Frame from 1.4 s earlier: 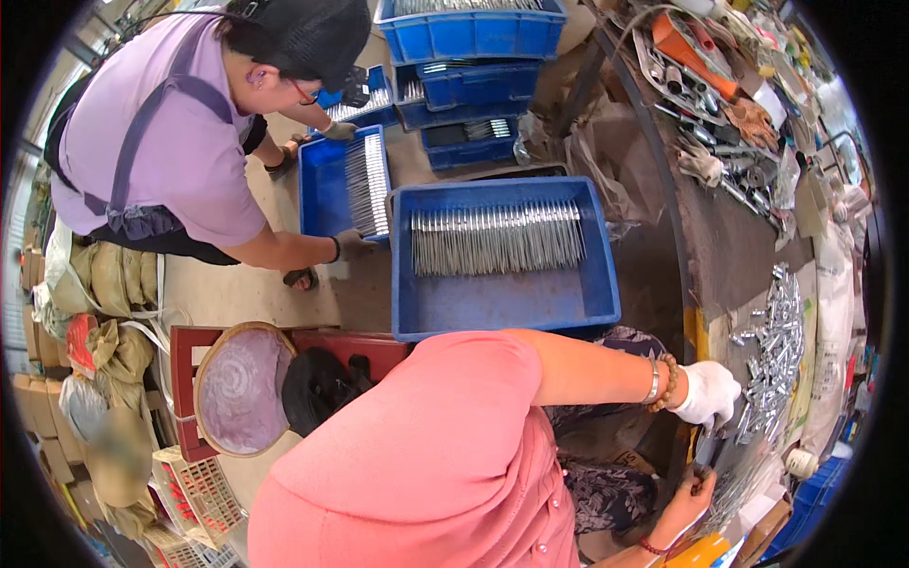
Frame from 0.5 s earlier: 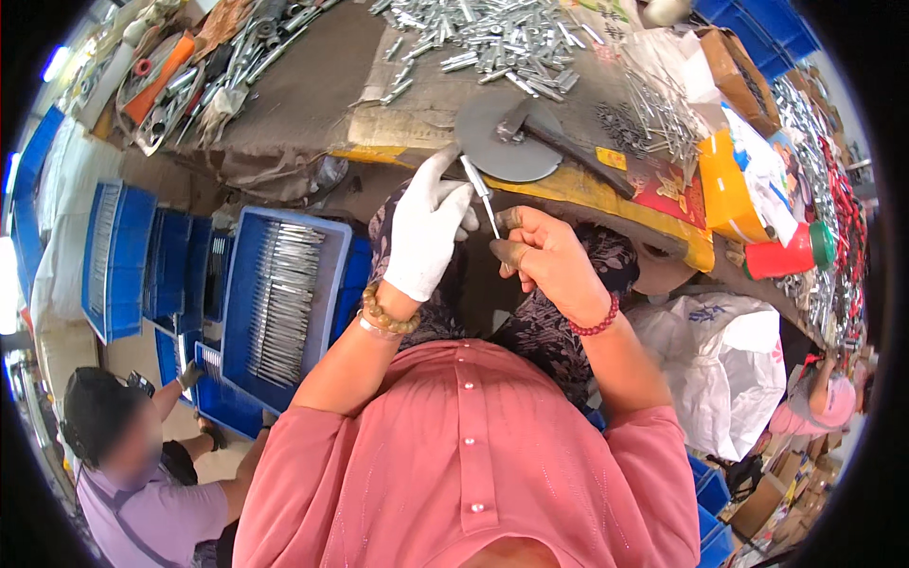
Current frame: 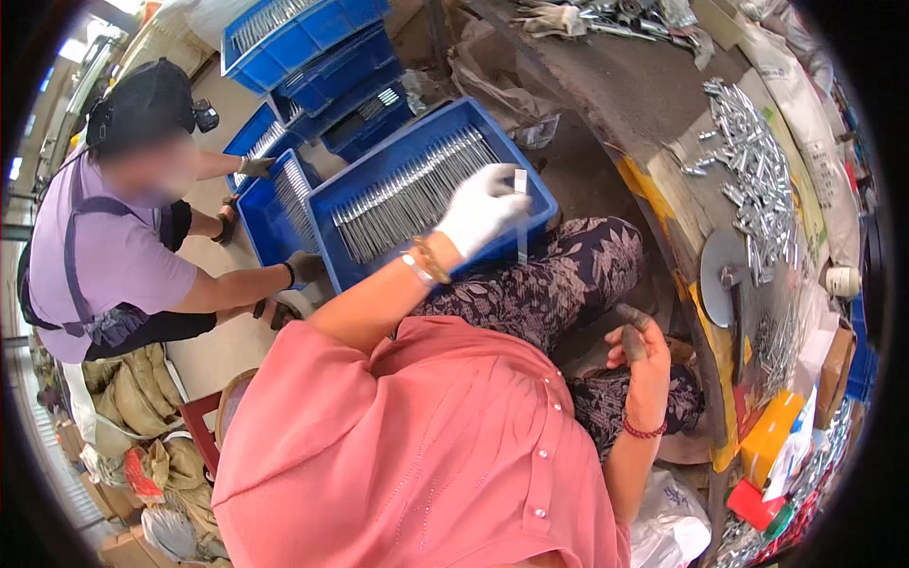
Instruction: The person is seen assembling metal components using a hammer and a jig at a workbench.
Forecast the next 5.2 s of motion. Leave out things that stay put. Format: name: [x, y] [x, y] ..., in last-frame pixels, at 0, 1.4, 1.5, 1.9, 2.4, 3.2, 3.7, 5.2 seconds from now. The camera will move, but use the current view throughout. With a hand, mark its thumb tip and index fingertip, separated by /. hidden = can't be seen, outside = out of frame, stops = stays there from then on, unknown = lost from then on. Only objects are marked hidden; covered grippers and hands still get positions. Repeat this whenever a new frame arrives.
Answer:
short silver metal socket: hidden hidden hidden hidden hidden [695, 152] [681, 173] [692, 267]
thin steel rod: hidden hidden hidden hidden hidden hidden [778, 331] [704, 287]
left hand: [520, 200]/[511, 171] [511, 249]/[507, 237] [514, 247]/[509, 236] [514, 243]/[501, 235] [558, 171]/[556, 164] [694, 167]/[702, 146] [685, 179]/[692, 164] [685, 266]/[688, 259]
right hand: [625, 328]/[620, 311] [506, 243]/[521, 214] [511, 244]/[526, 216] [518, 252]/[532, 226] [555, 303]/[565, 276] [776, 339]/[794, 330] [768, 341]/[781, 337] [715, 314]/[716, 311]

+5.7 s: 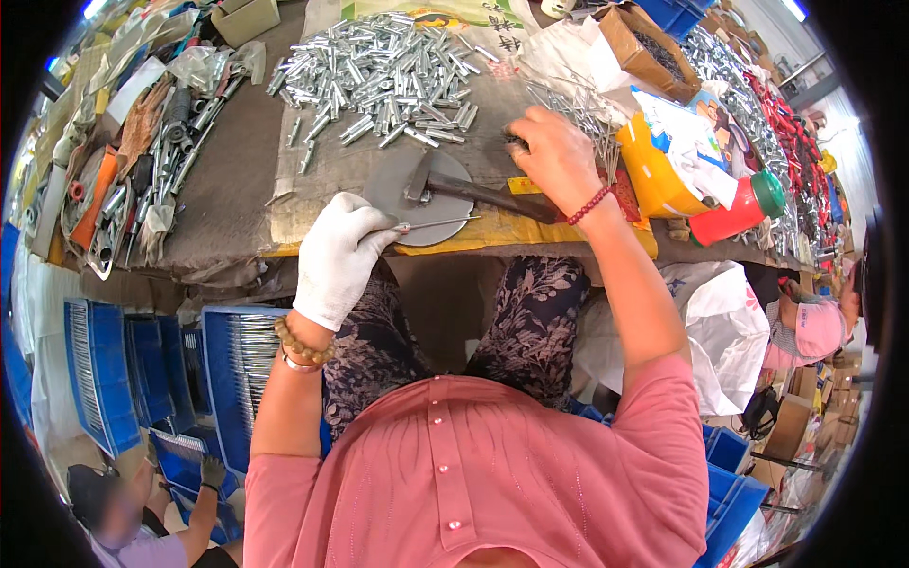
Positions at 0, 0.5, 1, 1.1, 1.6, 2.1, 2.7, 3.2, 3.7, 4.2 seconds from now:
hammer with dark handle: [472, 192] [472, 192] [472, 192] [472, 192] [472, 192] hidden hidden [443, 176] [460, 190] [458, 195]
left hand: [393, 236]/[388, 229] [397, 228]/[391, 222] [397, 230]/[391, 223] [396, 230]/[392, 222] [400, 229]/[394, 221] [418, 226]/[403, 219] [420, 217]/[410, 211] [404, 225]/[392, 220] [395, 227]/[389, 222] [392, 231]/[386, 223]
right hand: [515, 146]/[518, 138] [532, 141]/[537, 134] [429, 224]/[433, 212] [427, 222]/[432, 211] [431, 220]/[434, 208] [437, 209]/[436, 198] [433, 203]/[432, 195] [479, 195]/[473, 170] [497, 218]/[486, 190] [499, 231]/[482, 196]

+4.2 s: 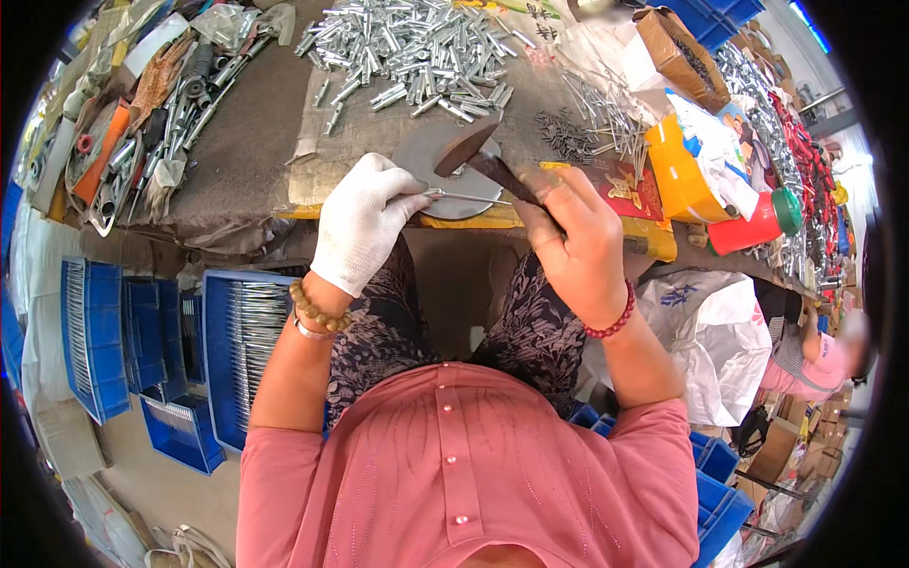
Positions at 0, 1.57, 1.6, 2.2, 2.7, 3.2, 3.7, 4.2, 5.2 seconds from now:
hammer with dark handle: [497, 170] [459, 157] [459, 157] [493, 152] [474, 189] [481, 158] [489, 165] stops
short silver metal socket: [432, 193] [420, 194] [419, 195] [422, 193] [423, 196] [424, 196] [428, 194] [357, 229] hidden
thin steel rod: [476, 199] [446, 188] [445, 189] [469, 192] [454, 195] [462, 194] [448, 237] [397, 276] hidden
left hand: [418, 203]/[413, 194] [406, 206]/[418, 188] [407, 206]/[418, 187] [407, 206]/[406, 193] [411, 204]/[405, 193] [411, 203]/[412, 193] [408, 219]/[394, 184] [367, 253]/[340, 220] [206, 292]/[201, 294]
right hand: [534, 212]/[522, 174] [492, 189]/[483, 182] [491, 189]/[482, 183] [519, 172]/[510, 148] [508, 221]/[488, 193] [501, 194]/[498, 173] [457, 271]/[459, 265] [431, 291]/[419, 265] [446, 292]/[430, 280]

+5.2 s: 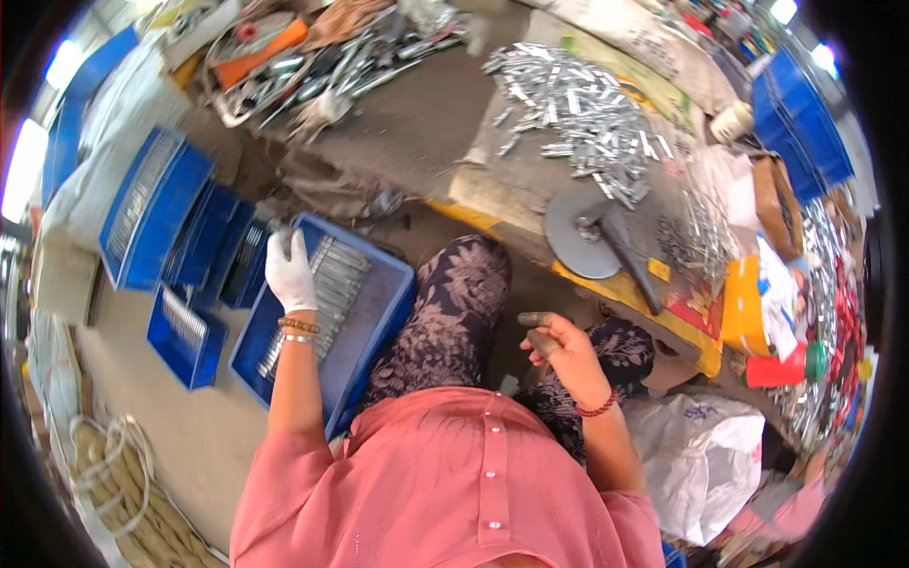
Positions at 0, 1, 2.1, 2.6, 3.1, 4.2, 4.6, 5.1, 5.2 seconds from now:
short silver metal socket: hidden [555, 230] [562, 242] [561, 248] [555, 255] hidden hidden hidden hidden
left hand: [304, 232]/[297, 231] [554, 233]/[541, 221] [552, 245]/[551, 236] [548, 248]/[551, 238] [546, 255]/[549, 249] [541, 250]/[545, 241] [544, 252]/[548, 241] [541, 253]/[548, 243] [549, 248]/[553, 238]
right hand: [533, 336]/[523, 320] [695, 268]/[693, 266] [606, 272]/[610, 273] [598, 273]/[605, 268] [630, 272]/[634, 266] [573, 245]/[574, 219] [570, 255]/[578, 229] [560, 265]/[562, 243] [572, 254]/[575, 237]

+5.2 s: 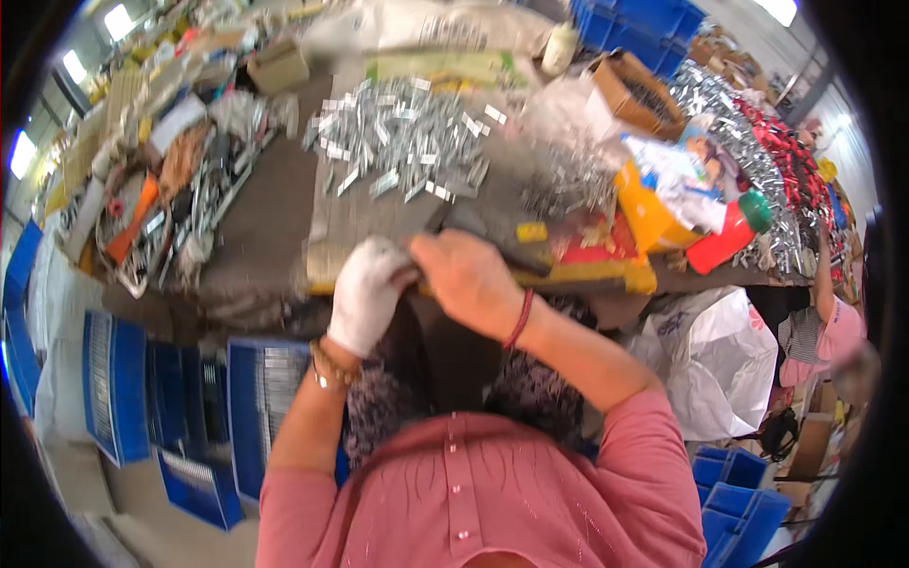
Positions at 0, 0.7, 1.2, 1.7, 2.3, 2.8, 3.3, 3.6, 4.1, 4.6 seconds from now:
right hand: [428, 270]/[420, 256] [440, 260]/[423, 228] [436, 259]/[420, 231] [432, 271]/[417, 245] [432, 270]/[416, 234] [432, 270]/[407, 244] [438, 260]/[418, 228] [472, 250]/[451, 213] [473, 254]/[460, 222] [474, 273]/[461, 259]

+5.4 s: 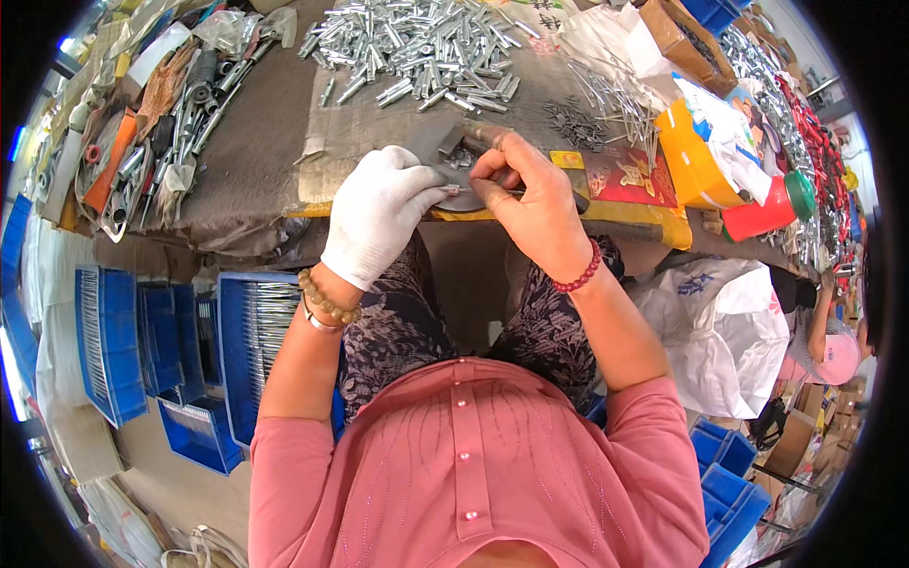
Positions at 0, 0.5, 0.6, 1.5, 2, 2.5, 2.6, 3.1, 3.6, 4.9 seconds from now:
hammer with dark handle: [483, 151] [483, 151] [483, 151] [484, 151] [505, 168] [494, 190] [497, 180] [497, 155] [514, 160] [514, 160]
thin steel rod: [467, 192] [469, 190] [469, 190] [471, 187] [490, 189] [475, 185] [472, 185] [479, 195] [461, 232] hidden
left hand: [433, 195]/[432, 183] [433, 193]/[434, 184] [438, 194]/[436, 185] [433, 193]/[431, 185] [430, 193]/[430, 185] [434, 191]/[433, 186] [433, 192]/[432, 185] [431, 198]/[428, 191] [419, 216]/[409, 179] [260, 342]/[249, 348]
right hand: [484, 184]/[474, 139] [469, 182]/[456, 132] [469, 181]/[457, 132] [492, 177]/[472, 141] [540, 202]/[532, 167] [525, 221]/[513, 184] [526, 219]/[515, 181] [514, 185]/[516, 171] [476, 266]/[485, 259] [460, 300]/[446, 278]

